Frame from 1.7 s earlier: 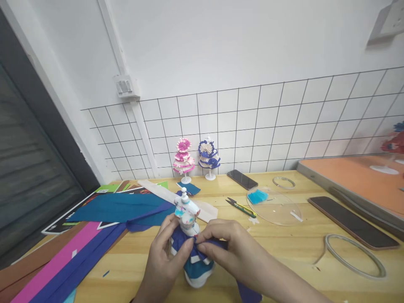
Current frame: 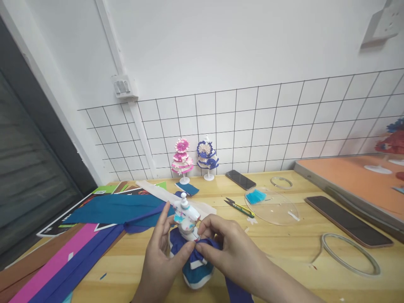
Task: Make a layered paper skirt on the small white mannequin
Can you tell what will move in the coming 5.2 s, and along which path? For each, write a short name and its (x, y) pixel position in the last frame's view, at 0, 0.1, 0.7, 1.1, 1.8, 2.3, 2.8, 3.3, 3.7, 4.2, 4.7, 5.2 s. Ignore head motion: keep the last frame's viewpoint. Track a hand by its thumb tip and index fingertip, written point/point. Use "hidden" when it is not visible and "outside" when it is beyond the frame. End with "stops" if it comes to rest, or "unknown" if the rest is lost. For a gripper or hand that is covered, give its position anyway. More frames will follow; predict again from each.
dark blue paper strip with white edge: (227, 266) (228, 268) (228, 270) (233, 269) (218, 240) (240, 246) (236, 262) (236, 268) (232, 262) (231, 261) (229, 257) (224, 252)
left hand: (189, 236)/(166, 204) (188, 235)/(166, 204) (190, 238)/(174, 208) (189, 237)/(174, 209) (186, 234)/(167, 206) (188, 238)/(173, 207) (187, 240)/(176, 210) (188, 238)/(176, 209) (188, 239)/(176, 209) (189, 238)/(178, 211) (184, 233)/(176, 209) (190, 244)/(186, 223)
right hand: (202, 246)/(200, 239) (202, 245)/(201, 237) (199, 244)/(199, 240) (206, 244)/(203, 246) (217, 237)/(202, 230) (236, 246)/(215, 245) (210, 237)/(200, 242) (202, 254)/(199, 259) (200, 250)/(199, 255) (199, 245)/(200, 250) (199, 243)/(200, 248) (196, 244)/(200, 245)

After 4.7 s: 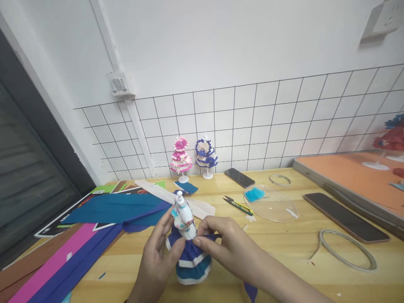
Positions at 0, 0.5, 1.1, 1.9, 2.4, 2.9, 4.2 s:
left hand: (182, 232)/(174, 208) (188, 242)/(184, 222) (185, 238)/(186, 218) (185, 237)/(183, 216) (186, 242)/(185, 218) (181, 242)/(181, 218) (183, 235)/(169, 206)
right hand: (197, 241)/(198, 247) (194, 243)/(198, 244) (195, 243)/(197, 245) (197, 254)/(187, 257) (194, 250)/(196, 256) (193, 251)/(198, 253) (197, 245)/(199, 247)

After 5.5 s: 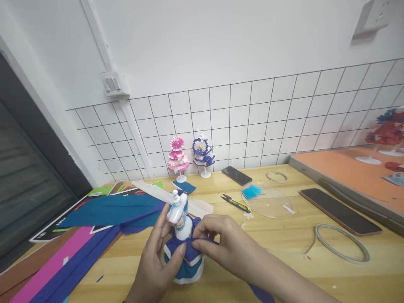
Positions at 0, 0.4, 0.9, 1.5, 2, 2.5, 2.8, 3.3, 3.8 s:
dark blue paper strip with white edge: (220, 254) (219, 254) (216, 250) (215, 250) (208, 245) (208, 241) (209, 241) (211, 244) (212, 243)
left hand: (183, 237)/(167, 207) (182, 237)/(169, 207) (184, 239)/(173, 210) (184, 241)/(175, 212) (182, 236)/(180, 214) (183, 232)/(173, 208) (183, 237)/(176, 214) stops
right hand: (195, 246)/(195, 249) (196, 247)/(188, 254) (192, 245)/(193, 247) (190, 245)/(192, 246) (192, 244)/(191, 246) (193, 242)/(191, 247) (193, 240)/(195, 244) (196, 244)/(192, 250) (194, 244)/(188, 250)

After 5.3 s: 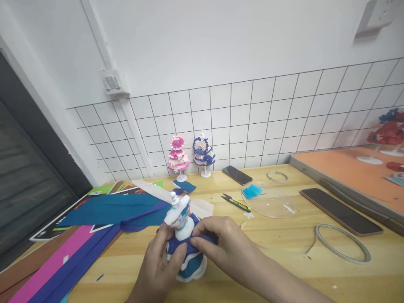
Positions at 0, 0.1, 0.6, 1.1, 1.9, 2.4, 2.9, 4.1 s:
right hand: (194, 242)/(192, 248) (194, 242)/(192, 247) (197, 248)/(189, 258) (194, 245)/(193, 249) (198, 243)/(195, 249) (197, 242)/(197, 248) (199, 246)/(193, 256) (198, 243)/(189, 246)

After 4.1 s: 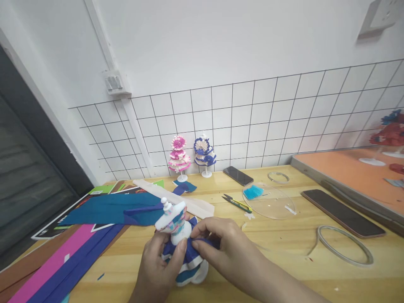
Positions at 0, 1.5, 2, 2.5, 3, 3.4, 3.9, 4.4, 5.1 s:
small white mannequin with layered paper skirt: (181, 239) (189, 241) (194, 235) (218, 202) (218, 198) (218, 198) (219, 200) (224, 202) (226, 202)
dark blue paper strip with white edge: (207, 243) (208, 239) (211, 228) (234, 186) (236, 194) (232, 194) (231, 198) (235, 202) (240, 203)
left hand: (183, 238)/(183, 227) (183, 236)/(190, 219) (189, 216)/(191, 208) (213, 184)/(213, 180) (218, 187)/(216, 183) (218, 188)/(216, 186) (218, 188)/(216, 185) (223, 191)/(219, 181) (227, 197)/(225, 186)
right hand: (198, 244)/(189, 246) (197, 244)/(192, 227) (208, 220)/(201, 197) (246, 214)/(240, 215) (227, 205)/(234, 223) (224, 204)/(231, 222) (223, 210)/(222, 220) (234, 196)/(242, 222) (230, 200)/(239, 222)

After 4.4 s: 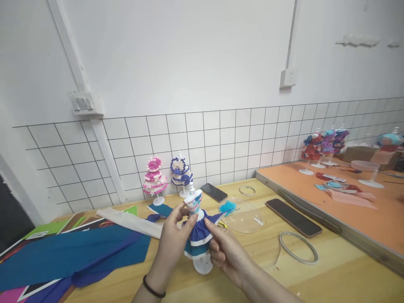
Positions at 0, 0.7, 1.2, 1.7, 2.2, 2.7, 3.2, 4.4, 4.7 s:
small white mannequin with layered paper skirt: (198, 225) (199, 225) (196, 224) (189, 223) (183, 217) (182, 218) (171, 216) (177, 215) (178, 212)
dark blue paper strip with white edge: (208, 223) (213, 223) (212, 222) (204, 216) (200, 211) (199, 207) (187, 199) (193, 200) (194, 199)
yellow and black thread snips: (220, 224) (220, 224) (220, 224) (220, 224) (220, 224) (214, 222) (210, 216) (201, 227) (202, 226)
left hand: (196, 213)/(193, 202) (200, 219)/(198, 207) (197, 218)/(195, 206) (188, 213)/(181, 200) (182, 207)/(166, 193) (179, 206)/(164, 191) (167, 204)/(155, 191) (177, 205)/(159, 192) (178, 206)/(161, 190)
right hand: (206, 217)/(216, 244) (203, 223)/(213, 244) (202, 227)/(213, 247) (230, 232)/(244, 250) (295, 259)/(314, 280) (216, 226)/(217, 228) (214, 214)/(211, 219) (201, 214)/(198, 236) (202, 216)/(199, 236)

